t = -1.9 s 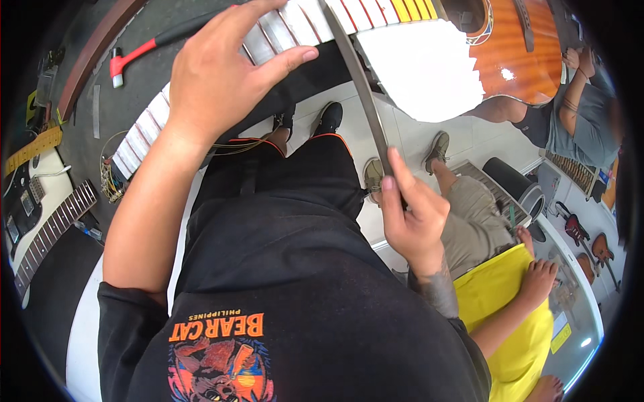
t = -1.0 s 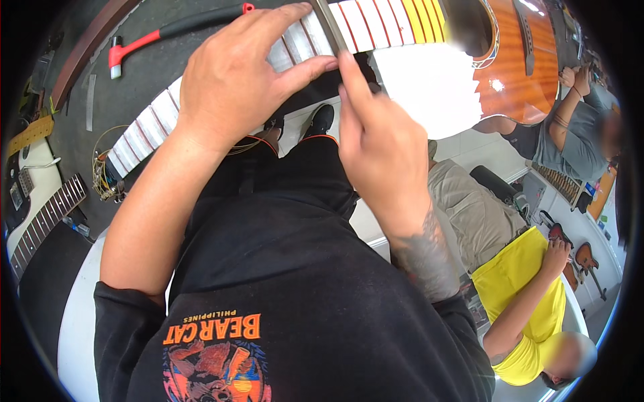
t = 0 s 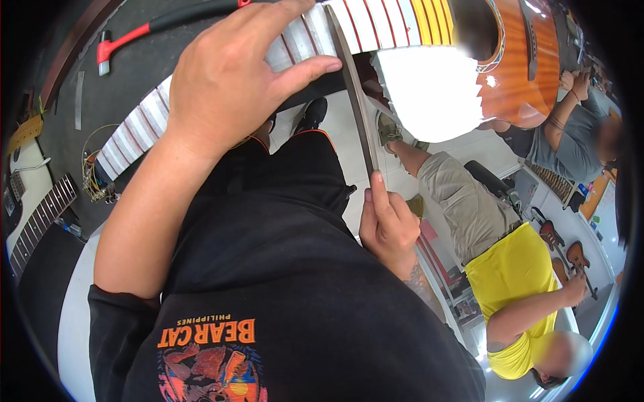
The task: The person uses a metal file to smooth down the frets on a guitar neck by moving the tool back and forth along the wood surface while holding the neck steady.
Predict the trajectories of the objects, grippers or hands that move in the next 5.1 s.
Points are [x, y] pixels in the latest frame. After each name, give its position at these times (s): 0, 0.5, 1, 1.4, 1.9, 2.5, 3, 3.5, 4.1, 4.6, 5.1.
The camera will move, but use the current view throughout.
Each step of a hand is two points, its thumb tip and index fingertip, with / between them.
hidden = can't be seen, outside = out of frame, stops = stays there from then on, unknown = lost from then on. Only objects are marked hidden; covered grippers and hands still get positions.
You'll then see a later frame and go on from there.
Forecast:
long metal file: [358, 109] [365, 84] [360, 134] [327, 26] [338, 54] [361, 132] [363, 138] [322, 25] [348, 82] [379, 83] [355, 112]
left hand: [329, 66]/[314, 6] [321, 66]/[298, 7] [318, 67]/[295, 6] [311, 62]/[288, 5] [319, 65]/[302, 6] [323, 66]/[303, 5] [323, 68]/[308, 9] [314, 66]/[298, 7] [321, 67]/[305, 7] stops
right hand: [366, 190]/[371, 160] [373, 163]/[378, 129] [374, 214]/[377, 195] [340, 96]/[336, 52] [355, 142]/[354, 101] [374, 212]/[377, 194] [373, 218]/[376, 199] [343, 103]/[337, 60] [360, 171]/[360, 139] [381, 174]/[391, 145] [369, 197]/[370, 169]

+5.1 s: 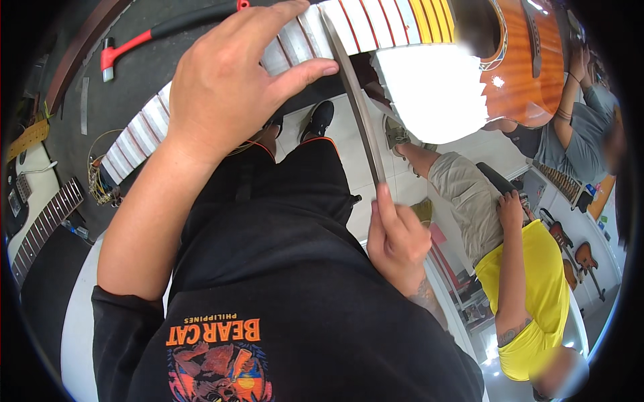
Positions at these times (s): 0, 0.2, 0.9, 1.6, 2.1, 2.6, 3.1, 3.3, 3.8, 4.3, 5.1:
long metal file: [362, 116] [334, 28] [341, 20] [376, 134] [360, 141] [352, 132] [344, 96] [349, 111] [379, 97] [349, 141] [343, 112]
left hand: [325, 71]/[306, 8] [326, 68]/[308, 6] [322, 70]/[303, 11] [319, 73]/[303, 5] [319, 77]/[306, 8] [321, 78]/[303, 10] [316, 76]/[299, 11] stops
right hand: [377, 203]/[377, 174] [355, 116]/[351, 68] [355, 98]/[349, 43] [382, 231]/[388, 202] [372, 231]/[380, 203] [367, 221]/[373, 194] [359, 189]/[364, 153] [356, 198]/[363, 165] [381, 192]/[389, 154] [362, 229]/[368, 205] [357, 203]/[365, 174]

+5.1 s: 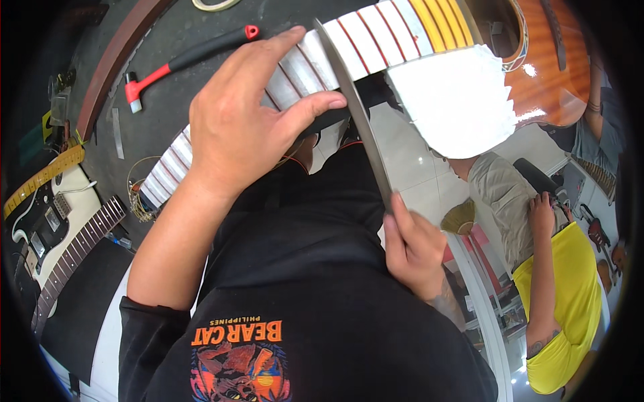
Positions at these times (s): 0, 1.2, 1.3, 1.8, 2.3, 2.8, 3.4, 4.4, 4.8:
long metal file: [365, 129] [344, 75] [334, 61] [372, 133] [381, 112] [379, 153] [348, 63] [345, 24] [402, 127]
right hand: [386, 218]/[391, 191] [373, 173]/[371, 133] [366, 153]/[362, 109] [389, 216]/[392, 189] [398, 198]/[403, 165] [392, 237]/[399, 215] [375, 139]/[369, 92] [389, 122]/[381, 78] [417, 202]/[418, 177]

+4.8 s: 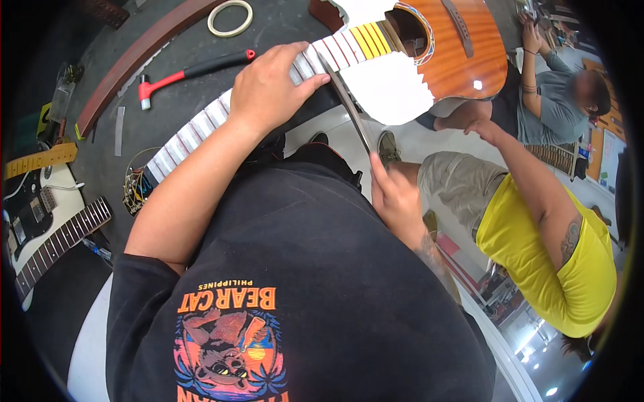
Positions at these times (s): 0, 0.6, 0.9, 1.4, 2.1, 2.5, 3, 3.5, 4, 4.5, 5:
long metal file: [354, 116] [352, 113] [326, 62] [348, 80] [348, 74] [379, 118] [368, 101] [377, 115] [372, 77] [380, 130] [352, 84]
right hand: [374, 173]/[370, 146] [377, 178]/[372, 149] [353, 127]/[344, 91] [372, 142]/[362, 112] [370, 135]/[361, 103] [395, 184]/[389, 161] [381, 167]/[375, 141] [384, 176]/[379, 152] [384, 137]/[380, 108] [395, 198]/[390, 175] [366, 137]/[358, 108]

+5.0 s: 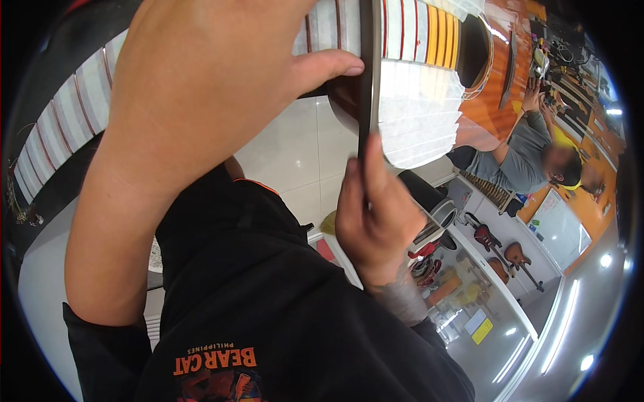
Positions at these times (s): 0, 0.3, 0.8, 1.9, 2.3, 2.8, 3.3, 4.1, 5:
long metal file: [369, 80] [397, 72] [365, 144] [363, 103] [354, 75] [334, 64] [334, 79] [353, 106] [317, 57]
left hand: [344, 66]/outside [336, 66]/outside [350, 68]/outside [352, 64]/outside [321, 61]/outside [314, 61]/outside [316, 62]/outside [318, 64]/outside [289, 67]/outside
right hand: [353, 165]/[369, 128] [374, 159]/[396, 118] [355, 233]/[366, 212] [350, 207]/[364, 182] [348, 179]/[370, 134] [339, 182]/[355, 136] [339, 190]/[358, 149] [356, 214]/[374, 177] [328, 173]/[354, 113]

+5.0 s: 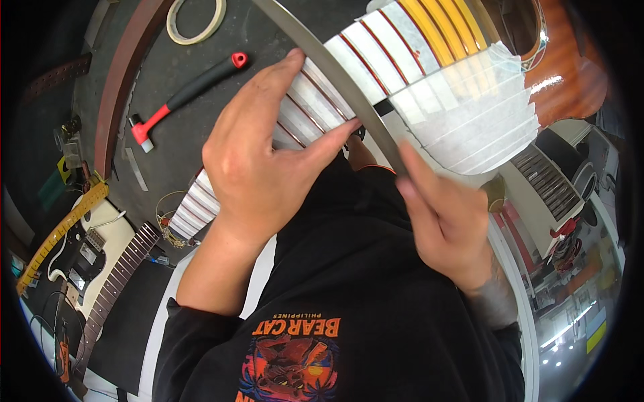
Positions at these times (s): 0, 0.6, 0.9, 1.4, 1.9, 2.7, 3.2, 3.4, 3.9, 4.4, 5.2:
long metal file: [354, 98] [437, 106] [451, 157] [423, 167] [426, 162] [357, 96] [386, 130] [339, 69] [348, 69] [353, 80] [396, 96]
left hand: [334, 121]/[300, 55] [345, 118]/[301, 53] [345, 117]/[299, 56] [337, 104]/[276, 34] [328, 111]/[267, 57] [332, 121]/[273, 70] [332, 126]/[279, 72] [331, 125]/[279, 73] [333, 127]/[280, 73] [331, 127]/[280, 75] [331, 123]/[276, 70]
right hand: [403, 193]/[399, 144] [438, 212]/[444, 175] [454, 248]/[460, 220] [441, 231]/[442, 201] [443, 228]/[447, 200] [396, 182]/[386, 138] [421, 215]/[420, 190] [388, 163]/[381, 110] [399, 173]/[393, 126] [400, 181]/[397, 135] [427, 205]/[428, 157]

